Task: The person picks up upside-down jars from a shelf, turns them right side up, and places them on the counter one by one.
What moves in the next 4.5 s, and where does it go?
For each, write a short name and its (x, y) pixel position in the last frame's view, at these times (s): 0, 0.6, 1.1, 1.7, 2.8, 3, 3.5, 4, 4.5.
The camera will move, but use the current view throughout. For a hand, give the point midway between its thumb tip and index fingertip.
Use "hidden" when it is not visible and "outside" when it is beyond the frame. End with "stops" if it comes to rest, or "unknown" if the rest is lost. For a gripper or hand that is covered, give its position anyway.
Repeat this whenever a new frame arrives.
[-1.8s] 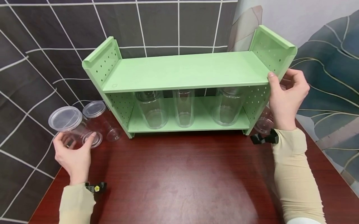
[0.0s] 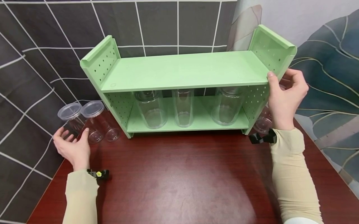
wide clear plastic jar with lid: (151, 109) (151, 109) (151, 109) (151, 109) (147, 111) (147, 113) (149, 114) (150, 116) (159, 121)
left hand: (75, 127) (73, 115) (107, 112) (144, 111) (146, 109) (145, 112) (148, 114) (149, 117) (158, 121)

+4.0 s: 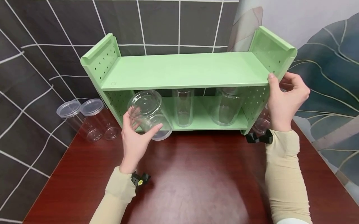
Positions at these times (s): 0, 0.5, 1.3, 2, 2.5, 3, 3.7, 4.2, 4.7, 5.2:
wide clear plastic jar with lid: (150, 115) (159, 120) (172, 126) (183, 135) (193, 130) (199, 128) (202, 134) (226, 139) (247, 138) (277, 136)
left hand: (149, 116) (158, 120) (172, 129) (176, 138) (143, 118) (92, 86) (98, 73) stops
right hand: (279, 71) (279, 70) (264, 81) (201, 143) (210, 139) (217, 138) (224, 133) (231, 130) (252, 128) (292, 126)

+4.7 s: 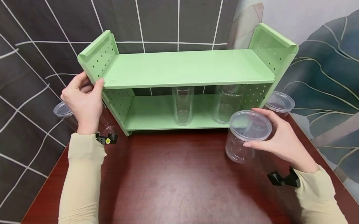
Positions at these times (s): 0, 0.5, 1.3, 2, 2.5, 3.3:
wide clear plastic jar with lid: (247, 136) (277, 134) (302, 126) (302, 123) stops
right hand: (253, 127) (292, 124) (322, 118) (311, 128) (325, 111) unknown

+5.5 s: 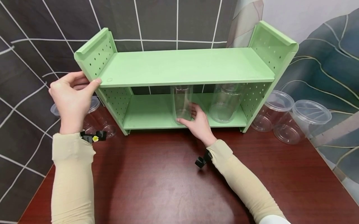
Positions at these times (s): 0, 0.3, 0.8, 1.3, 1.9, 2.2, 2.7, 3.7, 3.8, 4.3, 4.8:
slim clear plastic jar with lid: (182, 105) (184, 105) (186, 110) (187, 120) (186, 125) (183, 128) (192, 139) (172, 137) (169, 136) (150, 134) (134, 133)
left hand: (95, 74) (95, 74) (95, 74) (95, 75) (82, 80) (148, 108) (189, 143) (175, 142) (170, 141) (153, 138) (136, 136)
right hand: (185, 111) (187, 112) (191, 120) (195, 132) (199, 135) (199, 133) (198, 134) (228, 102) (248, 89) (285, 60) (282, 62)

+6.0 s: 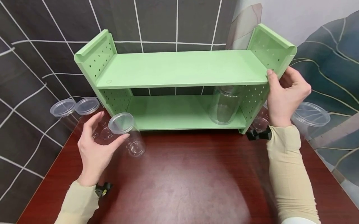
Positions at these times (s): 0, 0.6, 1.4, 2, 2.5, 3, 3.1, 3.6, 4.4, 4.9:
wide clear plastic jar with lid: (225, 105) (225, 105) (225, 105) (225, 105) (226, 105) (217, 109) (214, 109) (206, 116) (199, 121) (198, 119)
left hand: (116, 125) (148, 128) (212, 124) (225, 107) (226, 104) (217, 110) (214, 111) (205, 119) (200, 127) (198, 124)
right hand: (278, 65) (281, 65) (280, 66) (280, 67) (280, 67) (280, 67) (280, 67) (280, 67) (232, 111) (216, 130)

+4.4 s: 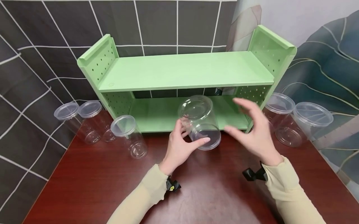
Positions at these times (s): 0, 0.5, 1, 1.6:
wide clear plastic jar with lid: (200, 123) (199, 121) (217, 118) hidden
left hand: (202, 129) (199, 126) (109, 88) unknown
right hand: (233, 112) (217, 132) (240, 117) unknown

